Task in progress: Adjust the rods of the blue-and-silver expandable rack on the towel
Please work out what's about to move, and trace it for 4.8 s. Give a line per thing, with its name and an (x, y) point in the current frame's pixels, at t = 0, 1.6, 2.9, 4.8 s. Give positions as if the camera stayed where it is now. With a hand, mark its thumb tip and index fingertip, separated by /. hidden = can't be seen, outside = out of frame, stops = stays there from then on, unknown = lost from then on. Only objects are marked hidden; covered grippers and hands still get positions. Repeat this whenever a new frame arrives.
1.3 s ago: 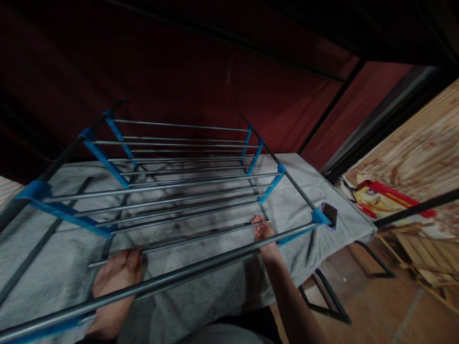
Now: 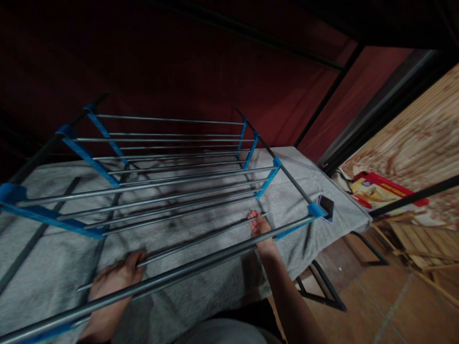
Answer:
silver metal rod: (188, 245) (192, 246) (202, 244) (208, 255)
right hand: (257, 214)/(258, 214) (261, 214)/(263, 214) (265, 218)/(266, 216) (268, 228)/(271, 225)

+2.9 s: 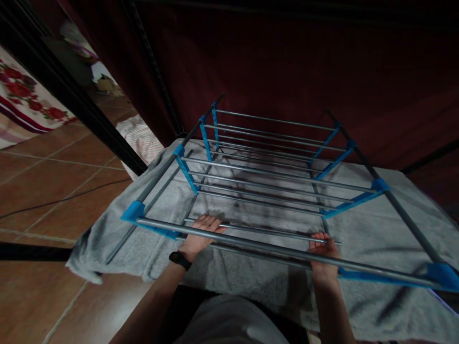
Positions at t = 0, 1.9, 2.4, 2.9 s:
silver metal rod: (255, 230) (260, 242) stops
right hand: (328, 240)/(331, 240) (334, 253)/(338, 252) (333, 255)/(338, 263) (337, 256)/(336, 260)

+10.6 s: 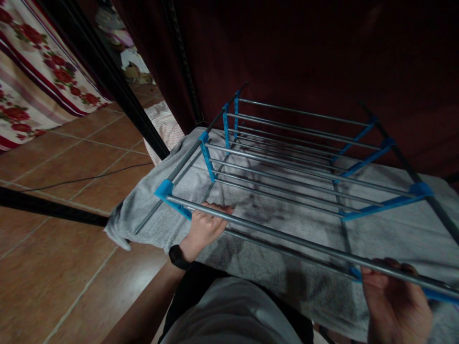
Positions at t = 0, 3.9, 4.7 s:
silver metal rod: (270, 233) (275, 240) (287, 244)
left hand: (227, 214)/(230, 212) (216, 222)/(235, 223) (212, 235)/(229, 231)
right hand: (403, 272)/(408, 273) (362, 262)/(365, 264) (380, 265)/(380, 268)

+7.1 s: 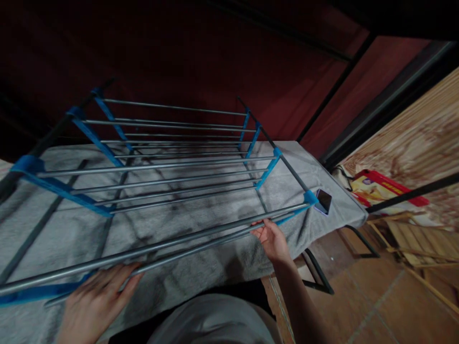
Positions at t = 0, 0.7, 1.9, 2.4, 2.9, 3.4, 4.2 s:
silver metal rod: (201, 247) (192, 254) (185, 258) (188, 257) (189, 257) (189, 257) (192, 255)
left hand: (128, 279)/(140, 272) (136, 271)/(144, 268) (20, 317)/(60, 311) (49, 309)/(59, 298) (66, 304)/(69, 291) (70, 303)/(71, 290) (71, 296)/(76, 285)
right hand: (264, 219)/(262, 222) (227, 241)/(228, 237) stops

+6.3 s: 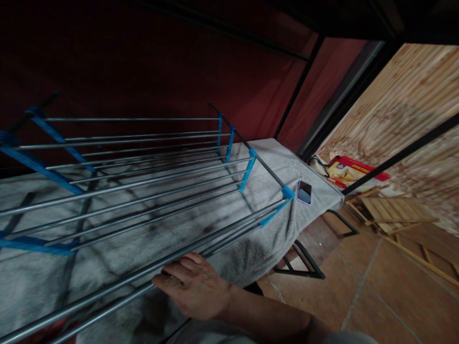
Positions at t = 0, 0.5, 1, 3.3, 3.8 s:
silver metal rod: (183, 268) (182, 268) (174, 274) (159, 284) (155, 285)
right hand: (163, 298)/(155, 283) (162, 295)/(154, 281) (168, 290)/(154, 283) (146, 308)/(120, 300) outside

